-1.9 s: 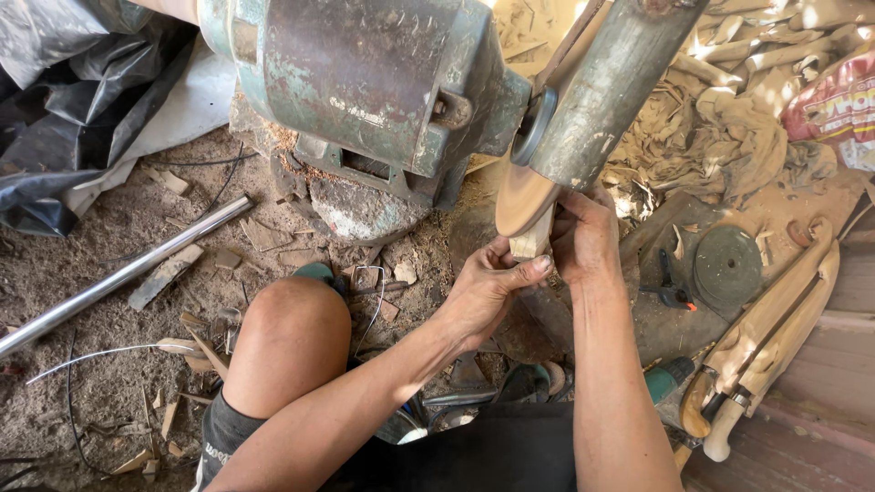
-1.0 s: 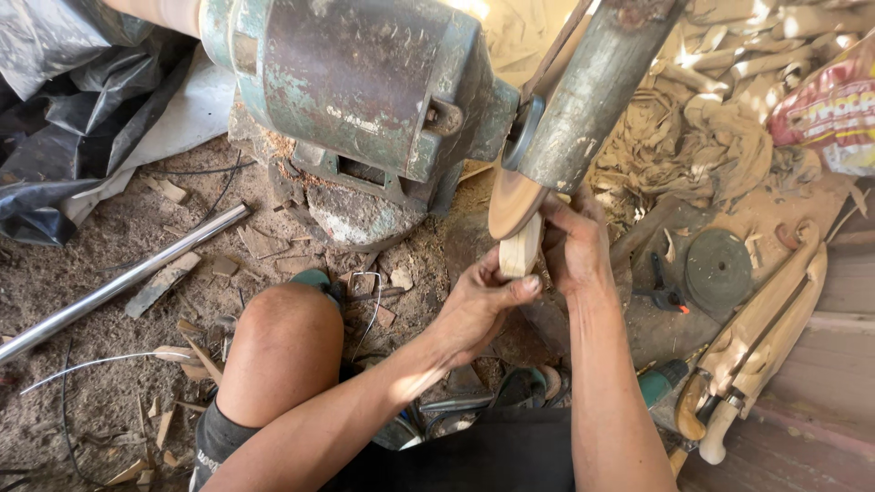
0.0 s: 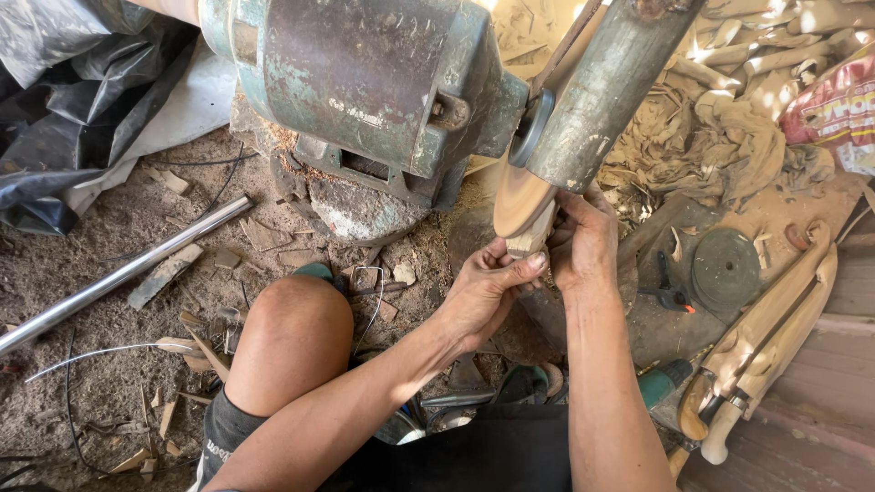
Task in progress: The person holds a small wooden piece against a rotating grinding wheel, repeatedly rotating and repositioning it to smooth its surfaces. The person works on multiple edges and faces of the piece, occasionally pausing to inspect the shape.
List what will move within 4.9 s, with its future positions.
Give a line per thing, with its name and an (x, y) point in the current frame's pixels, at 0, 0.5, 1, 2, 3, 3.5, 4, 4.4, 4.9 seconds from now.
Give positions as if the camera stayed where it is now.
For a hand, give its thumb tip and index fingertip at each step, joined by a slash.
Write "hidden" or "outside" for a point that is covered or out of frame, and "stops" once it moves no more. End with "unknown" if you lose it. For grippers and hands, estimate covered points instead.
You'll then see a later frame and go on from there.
curved wooden handle piece: (535, 231) (554, 243) (537, 259) (531, 244) (550, 313) (532, 275) (521, 264) (520, 277) (520, 287)
left hand: (538, 263)/(537, 244) (560, 310)/(552, 264) (540, 317)/(542, 278) (533, 268)/(533, 262) (488, 337)/(508, 288) (533, 308)/(513, 264) (531, 296)/(518, 261) (533, 306)/(530, 278) (532, 310)/(531, 301)
right hand: (563, 191)/(562, 169) (586, 223)/(549, 210) (560, 229)/(552, 198) (567, 213)/(538, 208) (567, 318)/(545, 301) (570, 290)/(562, 258) (551, 263)/(542, 232) (547, 253)/(541, 229) (546, 248)/(545, 226)

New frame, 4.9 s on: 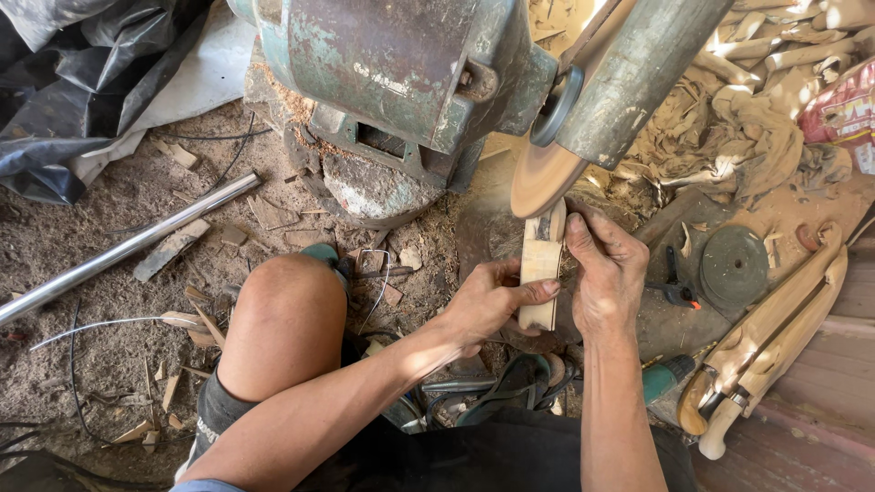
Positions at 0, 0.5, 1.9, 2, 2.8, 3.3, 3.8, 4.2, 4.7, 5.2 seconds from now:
curved wooden handle piece: (541, 262) (551, 264) (567, 287) (571, 286) (560, 214) (556, 217) (554, 217) (553, 217) (550, 217) (545, 219)
left hand: (554, 285)/(550, 278) (529, 313)/(509, 264) (512, 329)/(522, 308) (516, 321)/(524, 300) (521, 242)/(523, 223) (519, 225)/(535, 220) (517, 223)/(538, 222) (517, 221)/(536, 219) (511, 219)/(529, 219) (508, 219)/(524, 220)
right hand: (571, 222)/(570, 200) (599, 286)/(588, 249) (574, 302)/(562, 272) (590, 295)/(574, 260) (599, 201)/(586, 175) (596, 187)/(591, 146) (595, 181)/(591, 144) (593, 182)/(592, 145) (586, 182)/(590, 143) (583, 186)/(593, 145)

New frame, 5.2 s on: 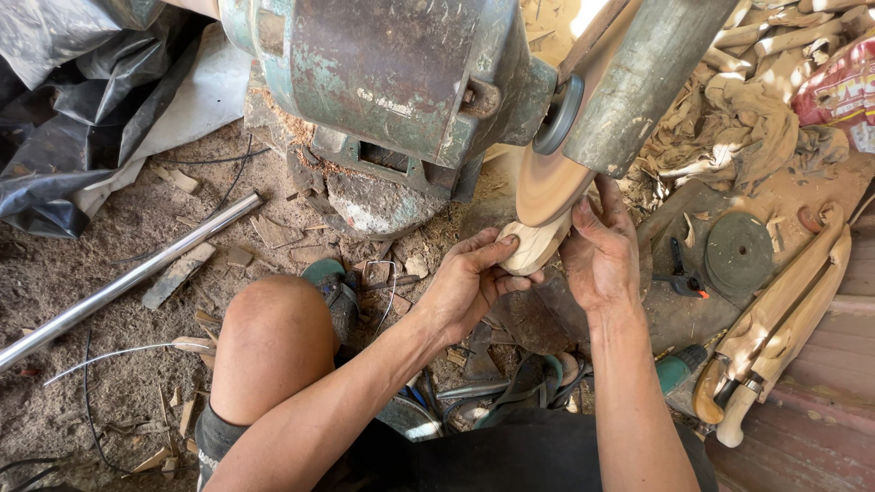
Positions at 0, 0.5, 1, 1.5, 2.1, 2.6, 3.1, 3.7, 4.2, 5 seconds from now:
curved wooden handle piece: (544, 235) (539, 235) (534, 237) (530, 241) (524, 252) (535, 272) (561, 247) (550, 231) (544, 233) (532, 239)
left hand: (507, 237)/(523, 235) (504, 239)/(520, 237) (499, 243)/(515, 240) (492, 252)/(508, 247) (486, 264)/(499, 260) (489, 302)/(491, 278) (517, 274)/(512, 250) (517, 235)/(533, 227) (515, 233)/(533, 229) (499, 245)/(514, 242)
right hand: (581, 202)/(589, 158) (577, 206)/(586, 161) (569, 214)/(586, 168) (563, 225)/(579, 177) (556, 239)/(573, 190) (558, 280)/(571, 223) (586, 254)/(596, 191) (590, 201)/(591, 154) (585, 196)/(585, 155) (565, 216)/(582, 167)

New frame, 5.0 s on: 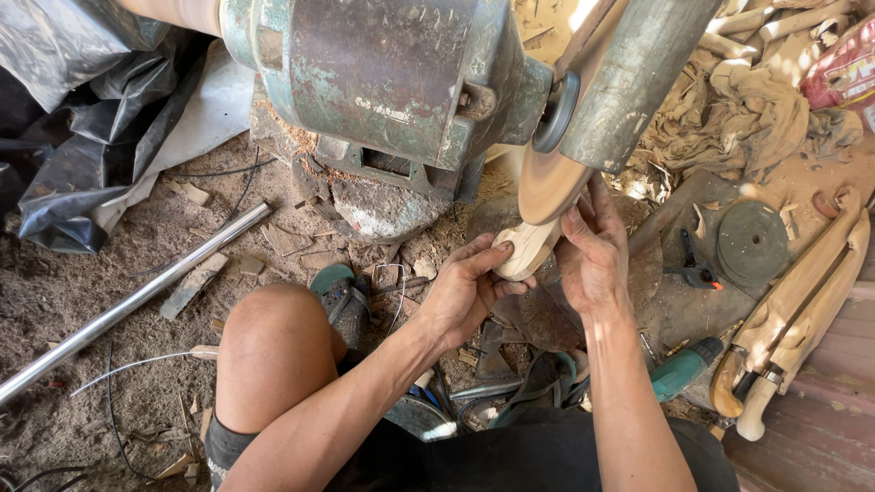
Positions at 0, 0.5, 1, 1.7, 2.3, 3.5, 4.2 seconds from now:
curved wooden handle piece: (536, 236) (530, 241) (524, 256) (560, 260) (557, 223) (534, 232) (526, 248)
left hand: (503, 244)/(518, 240) (493, 258)/(506, 252) (483, 278)/(498, 270) (526, 298)/(500, 255) (528, 234)/(538, 226) (503, 241)/(510, 236) (489, 270)/(503, 265)
right hand: (568, 212)/(585, 162) (557, 227)/(574, 174) (545, 249)/(563, 196) (587, 265)/(586, 214) (593, 201)/(599, 148) (564, 212)/(582, 161) (547, 244)/(565, 190)

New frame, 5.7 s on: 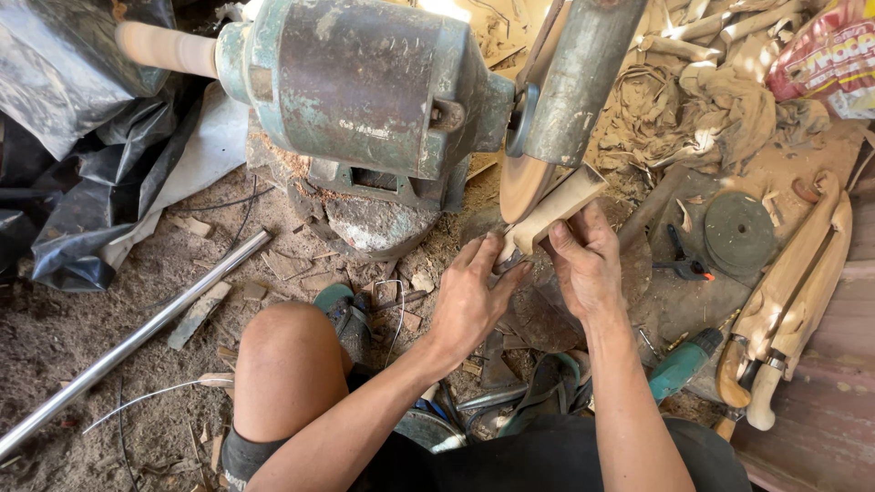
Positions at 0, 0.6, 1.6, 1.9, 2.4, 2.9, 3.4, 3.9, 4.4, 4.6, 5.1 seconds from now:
curved wooden handle piece: (551, 212) (552, 207) (530, 220) (526, 222) (515, 225) (507, 238) (531, 254) (551, 213) (541, 217) (538, 218) (522, 229)
left hand: (525, 273)/(503, 240) (529, 260)/(505, 235) (524, 258)/(499, 241) (519, 261)/(494, 244) (505, 267)/(482, 251) (497, 286)/(473, 265) (504, 320)/(486, 276) (527, 275)/(505, 240) (522, 262)/(500, 234) (523, 262)/(503, 236) (514, 263)/(495, 247)
right hand: (554, 229)/(562, 184) (554, 211)/(560, 172) (542, 210)/(543, 176) (537, 214)/(539, 179) (524, 224)/(527, 190) (513, 244)/(517, 209) (542, 268)/(537, 229) (553, 232)/(558, 187) (549, 215)/(550, 178) (547, 214)/(550, 175) (537, 214)/(540, 178)

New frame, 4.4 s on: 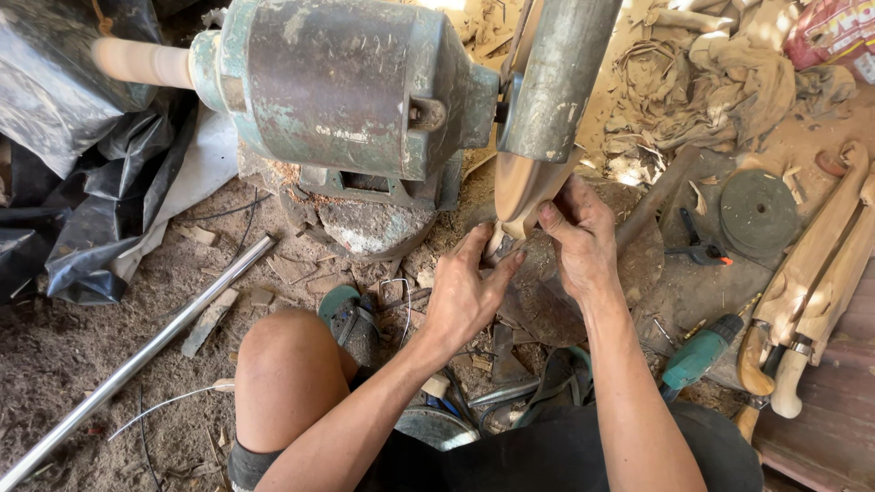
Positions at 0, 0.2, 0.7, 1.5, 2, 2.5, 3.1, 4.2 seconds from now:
curved wooden handle piece: (536, 208) (533, 209) (517, 220) (625, 336) (654, 371) (556, 240) (528, 226) (508, 246)
left hand: (517, 256)/(496, 226) (518, 255)/(498, 228) (510, 257)/(490, 240) (609, 378)/(589, 348) (622, 416)/(609, 389) (529, 315)/(522, 280) (530, 262)/(509, 243) (501, 303)/(473, 276)
right hand: (543, 206)/(545, 166) (541, 204)/(545, 163) (532, 205)/(535, 166) (646, 338)/(646, 312) (662, 385)/(666, 357) (566, 249)/(569, 205) (545, 198)/(542, 163) (518, 243)/(515, 211)

